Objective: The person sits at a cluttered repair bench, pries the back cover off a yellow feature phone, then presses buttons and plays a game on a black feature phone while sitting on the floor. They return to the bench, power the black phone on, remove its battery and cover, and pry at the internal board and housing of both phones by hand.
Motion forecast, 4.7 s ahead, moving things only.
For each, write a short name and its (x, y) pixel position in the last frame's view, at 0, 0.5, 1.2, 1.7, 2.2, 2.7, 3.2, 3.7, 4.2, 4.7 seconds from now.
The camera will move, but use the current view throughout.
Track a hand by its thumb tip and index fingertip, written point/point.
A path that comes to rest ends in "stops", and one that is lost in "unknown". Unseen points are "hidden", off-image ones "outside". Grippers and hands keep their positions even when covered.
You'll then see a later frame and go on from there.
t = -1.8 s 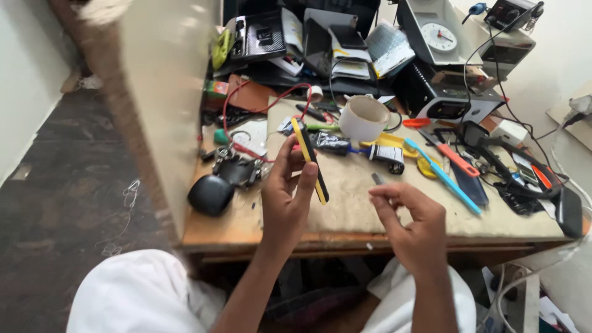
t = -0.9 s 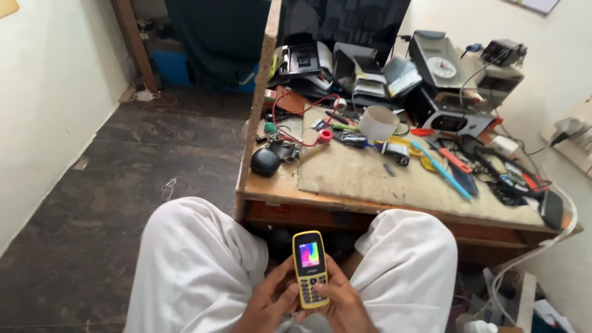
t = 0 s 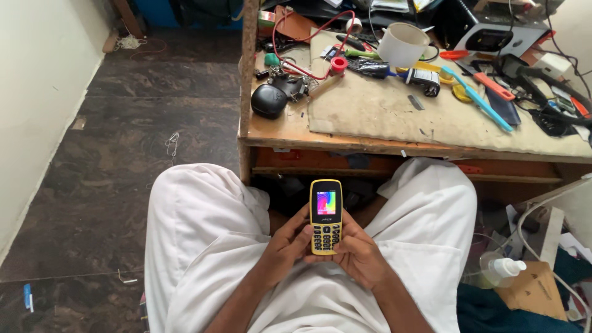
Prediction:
left hand: (311, 226)/(319, 202) (311, 229)/(317, 205) (312, 228)/(321, 210) (313, 229)/(322, 210) (319, 238)/(321, 208) (317, 239)/(324, 214) (315, 237)/(322, 215) (316, 236)/(323, 215) (315, 238)/(323, 216) (321, 241)/(329, 217)
right hand: (337, 247)/(319, 206) (340, 246)/(316, 211) (337, 235)/(317, 212) (337, 233)/(317, 216) (334, 234)/(317, 215) (334, 234)/(315, 215) (333, 229)/(314, 215) (333, 228)/(314, 215) (326, 240)/(313, 217) (330, 239)/(317, 221)

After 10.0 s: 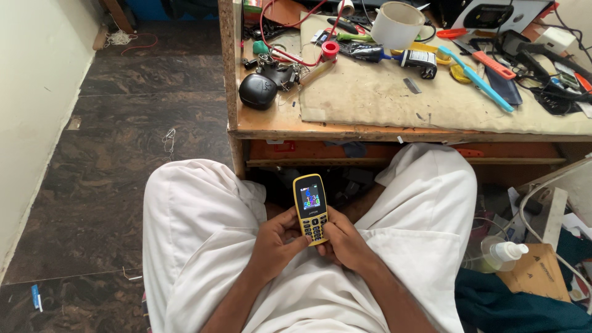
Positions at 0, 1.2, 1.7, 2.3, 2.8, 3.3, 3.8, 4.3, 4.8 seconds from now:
right hand: (324, 225)/(307, 216) (323, 225)/(307, 217) (323, 235)/(307, 223) (325, 232)/(308, 228) (324, 229)/(307, 217) (320, 235)/(306, 225) (320, 239)/(305, 224) (318, 240)/(304, 216) (316, 241)/(306, 218)

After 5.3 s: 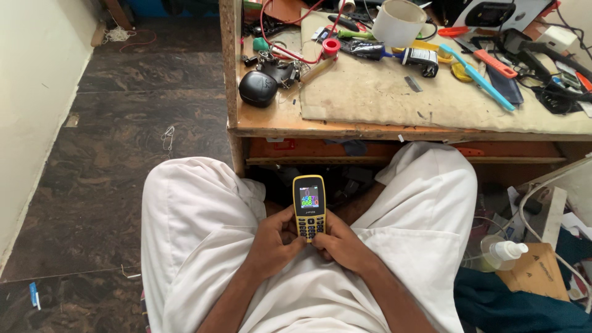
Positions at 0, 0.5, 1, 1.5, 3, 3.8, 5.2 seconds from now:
yellow and black feature phone: (310, 209) (308, 208) (299, 206) (295, 204) (309, 211) stops
left hand: (305, 238)/(312, 206) (306, 236)/(309, 203) (305, 227)/(291, 192) (292, 218)/(293, 198) (305, 228)/(305, 202) (307, 226)/(307, 202) (303, 236)/(308, 202)
right hand: (315, 240)/(304, 217) (313, 241)/(304, 216) (304, 236)/(295, 203) (310, 225)/(302, 209) (308, 239)/(300, 220) (317, 239)/(306, 220) (327, 208)/(302, 225)

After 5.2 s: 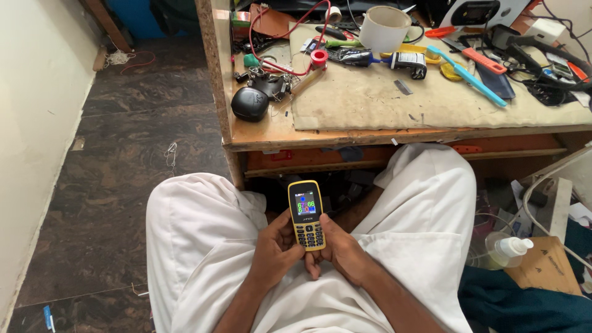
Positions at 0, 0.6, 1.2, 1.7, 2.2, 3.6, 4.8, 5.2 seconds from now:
yellow and black feature phone: (307, 216) (308, 217) (311, 220) (310, 220) (310, 219) (348, 69) (347, 88) (350, 70)
small grey metal pry blade: (402, 87) (402, 87) (402, 87) (402, 87) (402, 87) (396, 84) (359, 84) (361, 77)
left hand: (303, 245)/(307, 210) (304, 245)/(307, 211) (304, 245)/(312, 217) (303, 248)/(312, 218) (305, 248)/(312, 219) (328, 40)/(351, 48) (331, 63)/(352, 73) (343, 46)/(331, 45)
right hand: (325, 215)/(302, 234) (328, 213)/(304, 241) (313, 236)/(302, 232) (313, 238)/(303, 231) (312, 236)/(303, 232) (396, 85)/(410, 85) (366, 94)/(364, 91) (367, 88)/(362, 87)

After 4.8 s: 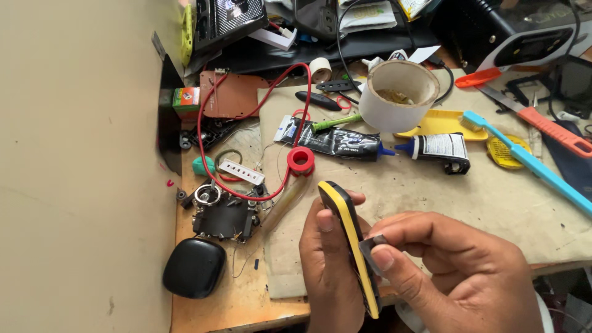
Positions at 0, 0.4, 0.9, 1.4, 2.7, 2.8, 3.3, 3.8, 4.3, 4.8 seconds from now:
yellow and black feature phone: (352, 248) (355, 255) (355, 256) (365, 246) (365, 244) (365, 242) (372, 227) (343, 214) (331, 214) (342, 207)
small grey metal pry blade: (372, 252) (376, 254) (374, 265) (386, 252) (388, 247) (389, 246) (394, 234) (404, 244) (369, 268) (379, 256)
left hand: (320, 214)/(357, 199) (337, 250)/(319, 167) (331, 242)/(346, 179) (358, 228)/(355, 181) (343, 221)/(355, 178) (349, 222)/(356, 180) (364, 209)/(369, 187) (311, 176)/(340, 186) (294, 180)/(335, 183) (317, 174)/(334, 188)
right hand: (385, 255)/(381, 240) (388, 258)/(378, 247) (383, 271)/(383, 254) (392, 262)/(396, 247) (388, 256)/(393, 255) (386, 253)/(395, 256) (393, 238)/(401, 243) (410, 250)/(403, 243) (380, 281)/(372, 269) (388, 262)/(390, 252)

